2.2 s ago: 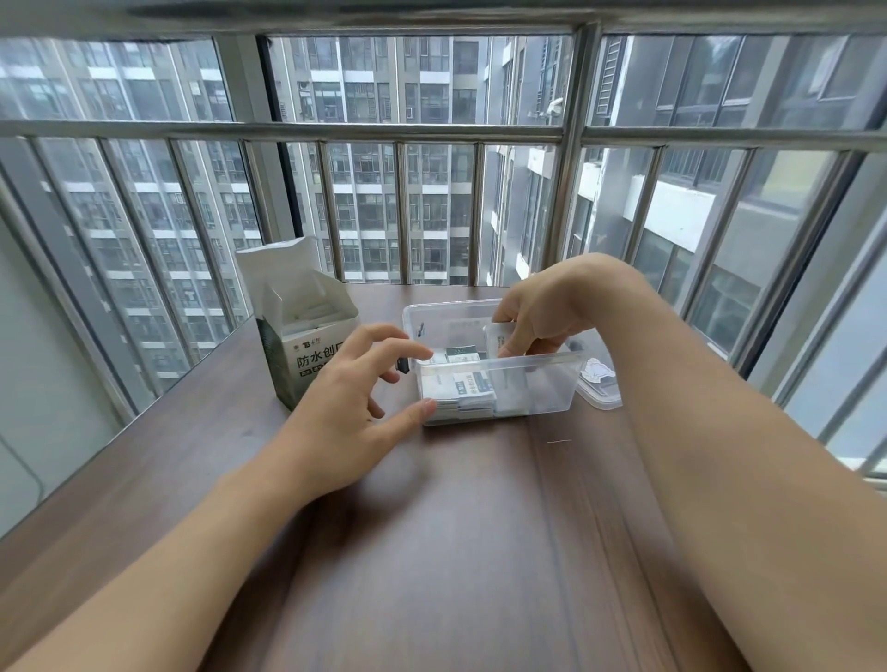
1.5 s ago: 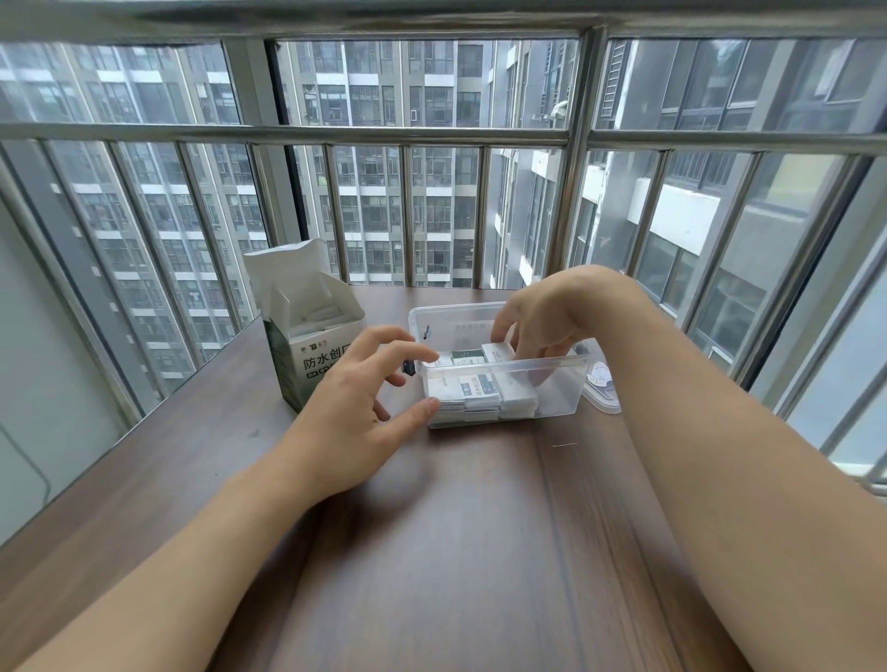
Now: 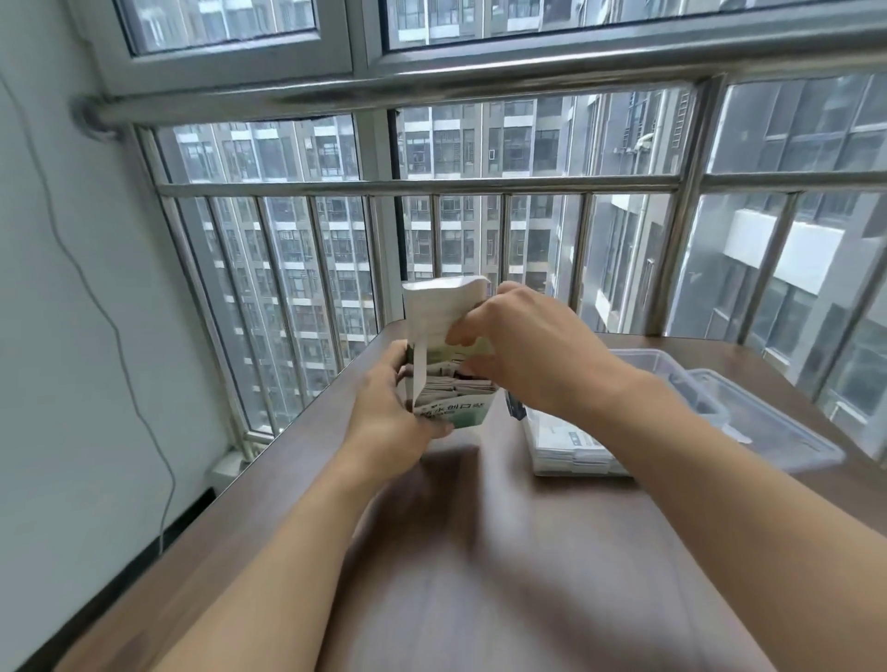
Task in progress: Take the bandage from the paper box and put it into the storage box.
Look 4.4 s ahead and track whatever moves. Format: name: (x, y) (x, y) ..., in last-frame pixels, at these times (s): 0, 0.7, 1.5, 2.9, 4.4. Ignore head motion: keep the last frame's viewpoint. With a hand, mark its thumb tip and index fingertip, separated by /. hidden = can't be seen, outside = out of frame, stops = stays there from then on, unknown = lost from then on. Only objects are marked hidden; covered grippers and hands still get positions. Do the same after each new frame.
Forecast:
green and white paper bandage box: (449, 370) (450, 368) (452, 371) (444, 377) (419, 376)
small bunch of white wrapped bandages: hidden hidden hidden (473, 343) (480, 391)
left hand: (456, 431)/(441, 362) (453, 419)/(446, 354) (464, 425)/(454, 355) (453, 427)/(428, 366) (522, 388)/(543, 384)
right hand: (457, 363)/(440, 332) (476, 372)/(455, 359) (457, 363)/(444, 350) (490, 323)/(509, 338) (519, 325)/(505, 308)

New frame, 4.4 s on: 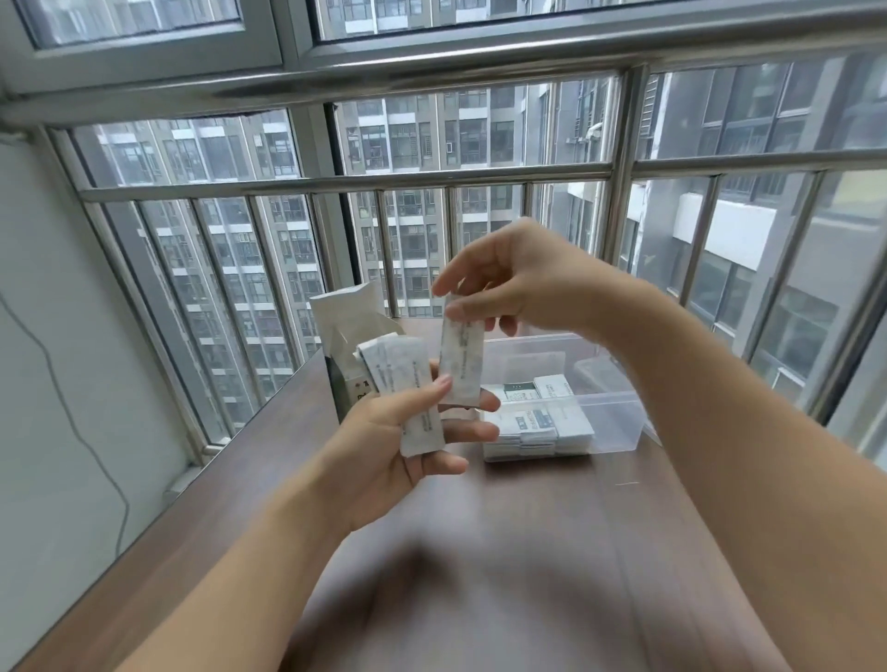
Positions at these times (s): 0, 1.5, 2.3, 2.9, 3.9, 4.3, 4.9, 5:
green and white paper bandage box: (355, 360) (355, 360) (355, 360) (355, 360) (355, 360) (355, 360) (376, 378) (402, 379)
small bunch of white wrapped bandages: (420, 385) (423, 399) (606, 378) (608, 411) (612, 430) stops
left hand: (458, 380)/(481, 374) (481, 414)/(463, 411) (503, 441)/(502, 403) (498, 440)/(499, 405) (502, 445)/(506, 404) (500, 442)/(504, 400) (412, 441)/(340, 348) (416, 446)/(380, 375)
right hand: (454, 317)/(441, 301) (428, 379)/(408, 381) (590, 352)/(577, 368) (594, 387)/(574, 368) (617, 372)/(593, 387) (610, 380)/(593, 384) (417, 330)/(396, 317) (409, 344)/(382, 333)

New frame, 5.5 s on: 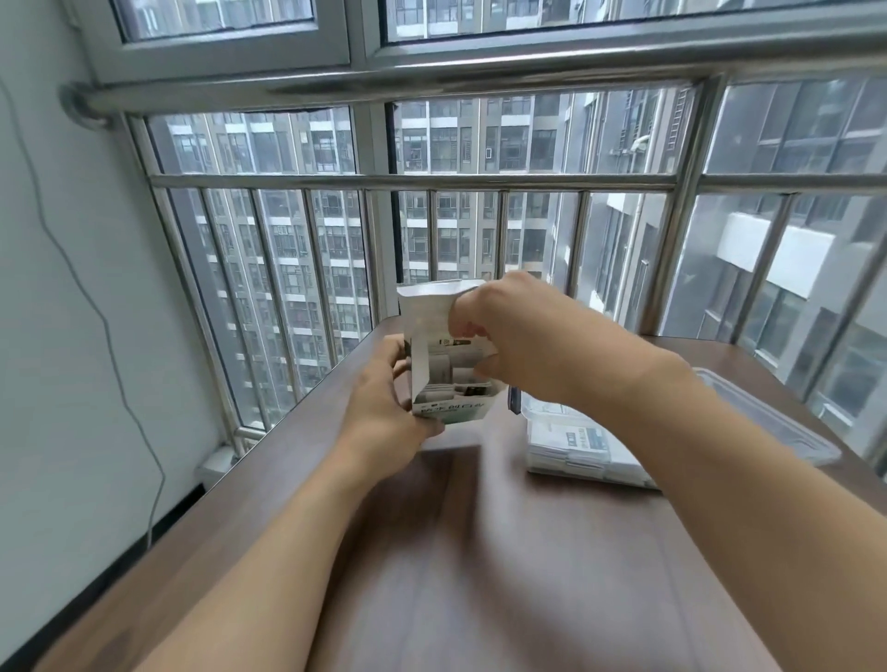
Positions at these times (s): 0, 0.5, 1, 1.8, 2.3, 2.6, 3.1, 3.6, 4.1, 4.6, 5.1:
green and white paper bandage box: (446, 364) (417, 341) (434, 349) (446, 357) (451, 366) (439, 372) (416, 354) stops
thick bunch of white and green wrapped bandages: hidden hidden hidden hidden (470, 353) (494, 290) (501, 368) (491, 375) (469, 371) (486, 389) (476, 381)
left hand: (441, 427)/(430, 355) (421, 391)/(397, 330) (445, 401)/(420, 336) (442, 410)/(438, 347) (455, 421)/(433, 352) (447, 429)/(422, 362) (460, 340)/(428, 289) (489, 362)/(509, 354) (487, 363)/(513, 359) (535, 397)/(537, 393) (514, 410)/(517, 386)
right hand: (492, 358)/(463, 341) (454, 380)/(444, 348) (454, 401)/(429, 338) (499, 372)/(478, 371) (478, 339)/(472, 345) (526, 266)/(513, 273) (521, 346)/(503, 345) (499, 352)/(490, 329) (564, 332)/(559, 333) (483, 365)/(503, 355) (445, 339)/(429, 337)

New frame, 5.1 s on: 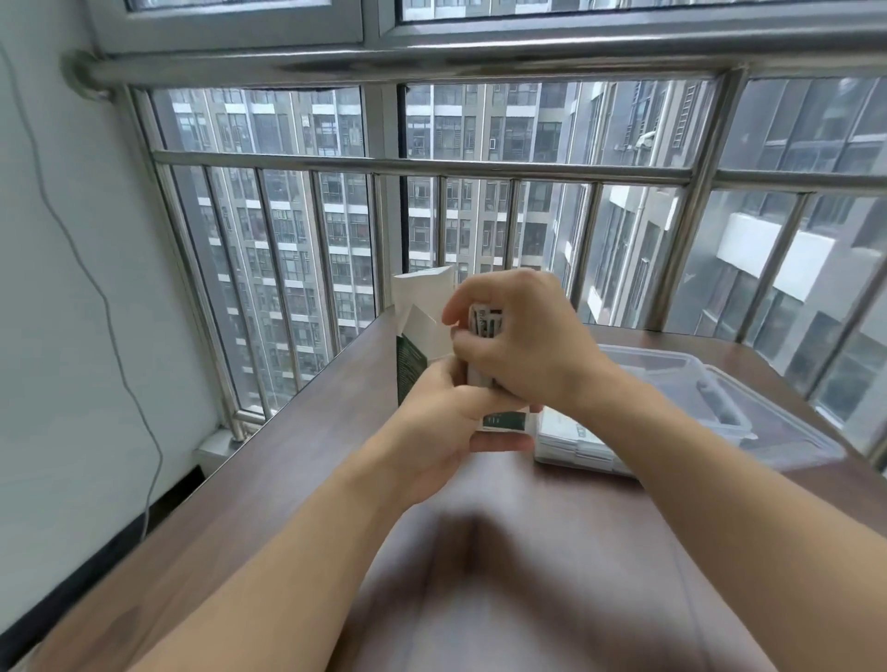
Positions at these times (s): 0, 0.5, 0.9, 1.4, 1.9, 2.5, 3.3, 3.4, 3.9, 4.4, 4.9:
green and white paper bandage box: (423, 346) (423, 346) (449, 373) (457, 375) (446, 363) (440, 363) (411, 352) (408, 348) (421, 382) (435, 366) (435, 366)
thick bunch of white and green wrapped bandages: (491, 370) (430, 324) (371, 330) (379, 325) (368, 315) (368, 313) (313, 295) (303, 298) (305, 315) (455, 322) (487, 359)
white wrapped bandage: hidden hidden hidden hidden hidden hidden (481, 370) (488, 373) (497, 377) (535, 331) (528, 361)
left hand: (528, 401)/(533, 376) (471, 328)/(472, 338) (441, 344)/(412, 340) (450, 312)/(442, 339) (440, 331)/(424, 337) (428, 325)/(410, 336) (381, 308)/(367, 310) (374, 304)/(354, 310) (367, 323)/(353, 320) (481, 284)/(510, 320) (553, 363)/(546, 359)
right hand: (460, 327)/(444, 324) (467, 243)/(434, 279) (477, 386)/(463, 378) (496, 444)/(473, 410) (481, 444)/(455, 401) (502, 404)/(472, 411) (488, 323)/(483, 330) (487, 324)/(478, 334) (490, 325)/(466, 330) (521, 283)/(514, 283) (523, 318)/(516, 300)

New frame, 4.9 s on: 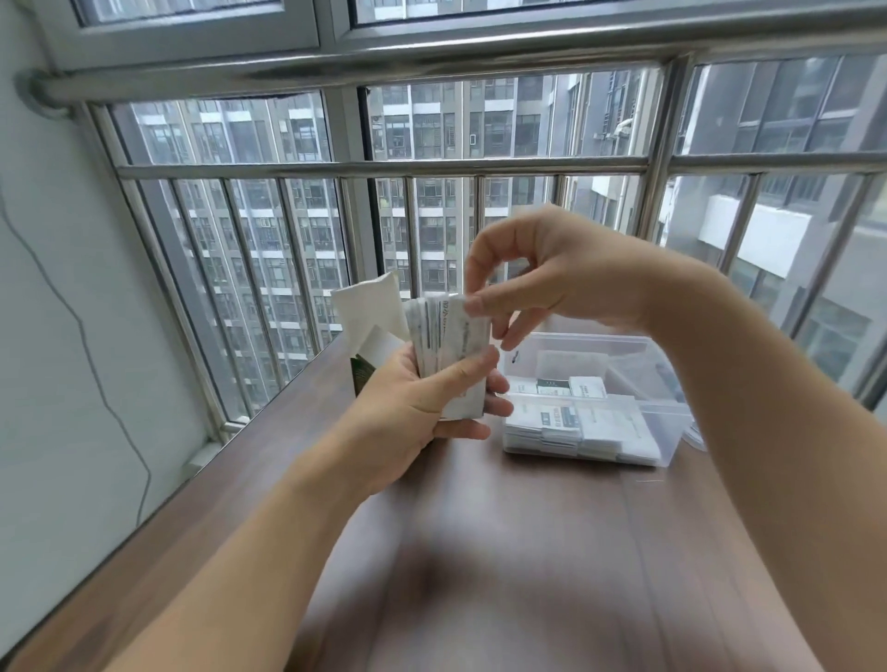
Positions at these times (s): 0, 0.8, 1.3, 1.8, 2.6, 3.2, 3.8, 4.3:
thick bunch of white and green wrapped bandages: (438, 355) (455, 360) (466, 370) (470, 382) (471, 387) (492, 392) (486, 384) (473, 376)
white wrapped bandage: (467, 355) (508, 366) (657, 353) (645, 409) (636, 412) stops
white wrapped bandage: hidden hidden hidden hidden hidden hidden (518, 389) (525, 369)
left hand: (500, 355)/(497, 351) (483, 341)/(504, 344) (511, 372)/(515, 375) (518, 376)/(512, 389) (520, 388)/(516, 390) (525, 382)/(533, 398) (504, 365)/(530, 369) (504, 366)/(523, 359)
right hand: (473, 313)/(467, 296) (513, 332)/(507, 334) (652, 332)/(654, 330) (632, 390)/(629, 373) (637, 390)/(635, 378) (571, 290)/(569, 298) (516, 357)/(503, 350) (526, 342)/(520, 342)

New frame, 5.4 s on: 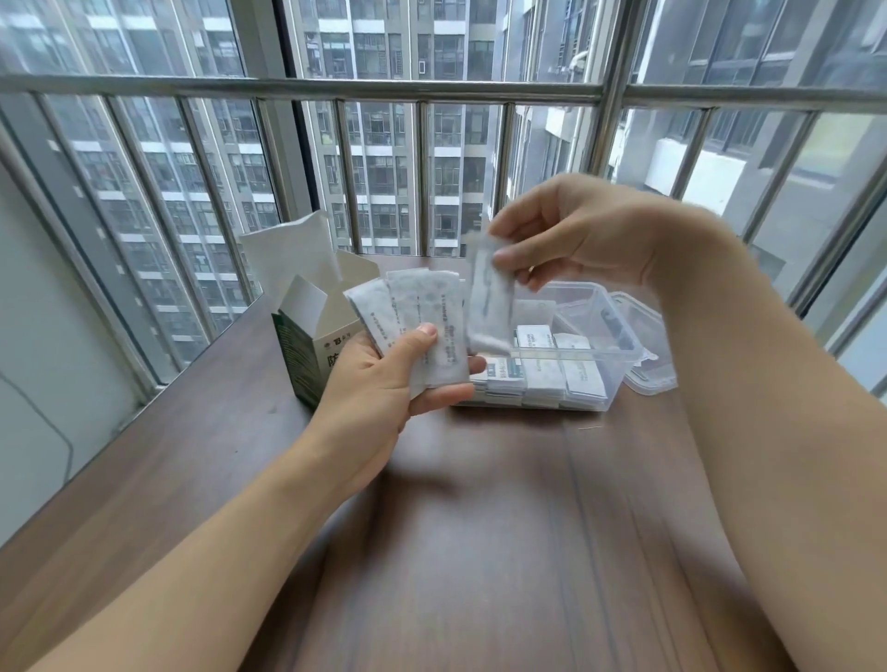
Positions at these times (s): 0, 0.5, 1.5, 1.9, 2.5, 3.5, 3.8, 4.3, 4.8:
thick bunch of white and green wrapped bandages: (414, 326) (411, 326) (420, 331) (417, 331) (415, 329) (410, 329) (399, 334) (396, 331) (398, 324)
white wrapped bandage: (489, 295) (591, 337) (582, 370) (580, 366) (571, 360) stops
white wrapped bandage: (443, 330) (438, 328) (446, 336) (445, 334) (440, 332) (482, 324) (453, 326) (449, 331) (444, 325)
left hand: (433, 323)/(446, 307) (428, 324)/(445, 314) (437, 329)/(453, 318) (435, 328)/(451, 317) (432, 326)/(447, 316) (432, 312)/(451, 306) (438, 313)/(459, 316) (417, 303)/(452, 304) (428, 318)/(446, 306)
right hand: (509, 267)/(489, 257) (577, 311)/(586, 301) (575, 353)/(563, 333) (559, 349)/(552, 328) (533, 344)/(561, 331) (454, 297)/(430, 260) (414, 299)/(398, 252) (402, 292)/(402, 279) (392, 274)/(431, 287)

